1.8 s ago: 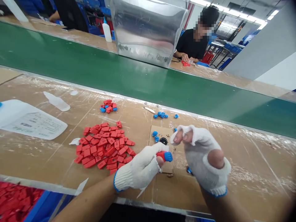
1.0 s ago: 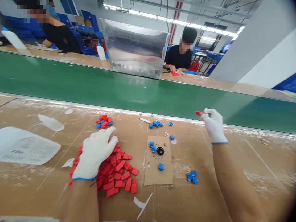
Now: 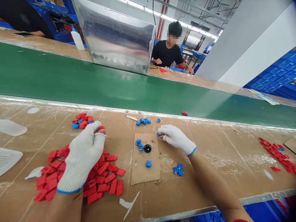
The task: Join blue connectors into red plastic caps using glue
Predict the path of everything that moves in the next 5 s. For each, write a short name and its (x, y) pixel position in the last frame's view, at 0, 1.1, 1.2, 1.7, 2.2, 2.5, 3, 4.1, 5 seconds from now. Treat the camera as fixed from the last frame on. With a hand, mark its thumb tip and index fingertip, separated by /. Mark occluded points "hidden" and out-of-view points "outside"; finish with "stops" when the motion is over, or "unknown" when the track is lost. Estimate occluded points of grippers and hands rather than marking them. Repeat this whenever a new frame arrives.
red plastic cap: (101, 128) (117, 137) (117, 138) (115, 133) (108, 134) (108, 134) (111, 133) (126, 139) (132, 150)
blue connector: (160, 134) (165, 139) (164, 139) (149, 147) (146, 149) (147, 148) (150, 147) (159, 135) (140, 147)
left hand: (102, 131)/(102, 127) (121, 136)/(121, 136) (119, 134)/(122, 135) (117, 130)/(118, 131) (112, 130)/(110, 130) (111, 127)/(107, 130) (110, 126)/(108, 131) (126, 138)/(126, 137) (138, 154)/(130, 149)
right hand: (165, 139)/(162, 139) (164, 145)/(169, 143) (164, 146)/(167, 144) (153, 147)/(149, 144) (151, 150)/(147, 147) (151, 148)/(151, 145) (153, 148)/(153, 145) (162, 137)/(167, 132) (141, 148)/(147, 152)

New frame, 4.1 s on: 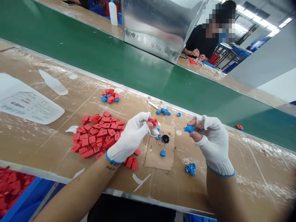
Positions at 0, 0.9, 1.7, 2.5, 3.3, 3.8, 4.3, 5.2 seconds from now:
red plastic cap: (154, 123) (169, 135) (175, 150) hidden (186, 151) (196, 135) (207, 108) (217, 122)
blue connector: (189, 129) (184, 134) (185, 152) hidden (191, 146) (206, 120) (211, 111) (220, 124)
left hand: (157, 122)/(152, 122) (165, 142)/(156, 134) (171, 151)/(162, 158) unknown
right hand: (190, 132)/(200, 128) (168, 137)/(174, 143) (199, 159)/(184, 150) (220, 153)/(176, 165) (174, 142)/(168, 150) (181, 127)/(183, 129) (205, 110)/(204, 114) (198, 163)/(193, 167)

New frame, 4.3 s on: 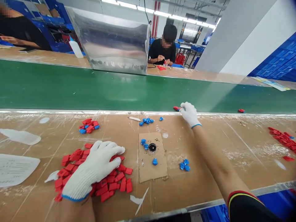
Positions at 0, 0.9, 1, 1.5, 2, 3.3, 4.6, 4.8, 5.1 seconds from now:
red plastic cap: (176, 109) (182, 121) stops
blue connector: (180, 110) (185, 121) stops
red plastic cap: hidden (134, 149) (130, 139) (123, 138) (122, 136) (133, 131) (135, 131) (135, 132) (146, 141)
left hand: (116, 158)/(122, 155) (128, 157)/(132, 158) (125, 150)/(129, 145) (122, 144)/(125, 137) (118, 143)/(121, 135) (120, 143)/(123, 135) (119, 145)/(123, 136) (121, 144)/(124, 135) (133, 149)/(133, 138)
right hand: (180, 109)/(181, 112) (188, 159)/(185, 165) (189, 158)/(188, 160) (183, 159)/(182, 163) (161, 142)/(158, 147) (155, 147)/(151, 146) (156, 147)/(157, 146) (157, 146)/(157, 144) (157, 143)/(160, 141)

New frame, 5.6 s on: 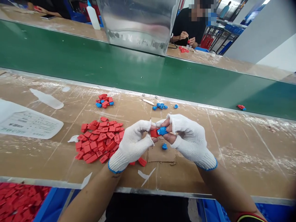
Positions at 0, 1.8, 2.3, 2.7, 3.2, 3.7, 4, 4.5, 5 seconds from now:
red plastic cap: (154, 133) hidden hidden (212, 103) stops
blue connector: (162, 131) hidden hidden (208, 103) stops
red plastic cap: (142, 162) (142, 162) (142, 162) (143, 161) (143, 159) (144, 136) (145, 123) (147, 125) (147, 124)
blue connector: (196, 153) (196, 153) (196, 153) (196, 153) (196, 153) (182, 142) (172, 134) (164, 132) (167, 132)
left hand: (155, 138)/(154, 131) (128, 112)/(126, 115) (137, 131)/(138, 127) unknown
right hand: (161, 135)/(165, 137) (254, 104)/(250, 93) (195, 91)/(197, 90) (230, 99)/(225, 99) (207, 165)/(202, 159) (201, 161)/(195, 162) (171, 135)/(172, 138) (164, 131)/(165, 134) (168, 130)/(165, 133)

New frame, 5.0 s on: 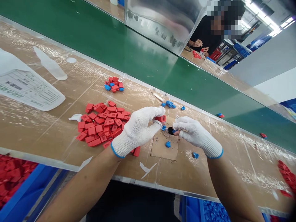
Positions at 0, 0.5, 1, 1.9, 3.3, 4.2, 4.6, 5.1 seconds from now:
red plastic cap: (160, 119) (163, 122) (167, 126) (166, 125) (156, 113) (166, 126) (164, 124) (166, 129)
blue connector: (174, 131) (193, 124) (187, 126) (188, 128) hidden (179, 127) (174, 128) (172, 129)
left hand: (158, 120)/(164, 114) (161, 124)/(164, 117) (167, 128)/(163, 126) (164, 127)/(165, 125) (157, 116)/(155, 114) (167, 129)/(164, 128) (168, 125)/(163, 127) (171, 126)/(162, 136)
right hand: (176, 129)/(172, 131) (191, 127)/(190, 123) (189, 134)/(188, 124) (188, 131)/(189, 130) (176, 129)/(175, 134) (187, 131)/(182, 123) (179, 131)/(179, 127) (177, 132)/(177, 128)

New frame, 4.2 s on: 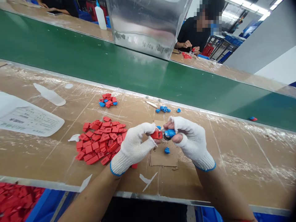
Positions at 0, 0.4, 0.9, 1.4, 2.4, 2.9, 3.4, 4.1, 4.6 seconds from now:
red plastic cap: (157, 134) (154, 133) (155, 138) (156, 139) (179, 170) (157, 141) (159, 142) (177, 119) (205, 104)
blue connector: (170, 133) (165, 135) (163, 136) (161, 139) (180, 169) (160, 140) (164, 139) (190, 114) (202, 103)
left hand: (158, 137)/(154, 137) (156, 134)/(154, 135) (156, 135)/(154, 145) (156, 133)/(153, 146) (177, 170)/(182, 172) (158, 133)/(155, 150) (157, 132)/(159, 150) (153, 129)/(152, 131) (133, 136)/(135, 138)
right hand: (171, 138)/(168, 130) (165, 139)/(166, 135) (163, 140)/(163, 136) (159, 142)/(167, 147) (203, 154)/(182, 173) (173, 152)/(172, 135) (164, 138)/(168, 146) (183, 115)/(186, 120) (215, 98)/(211, 105)

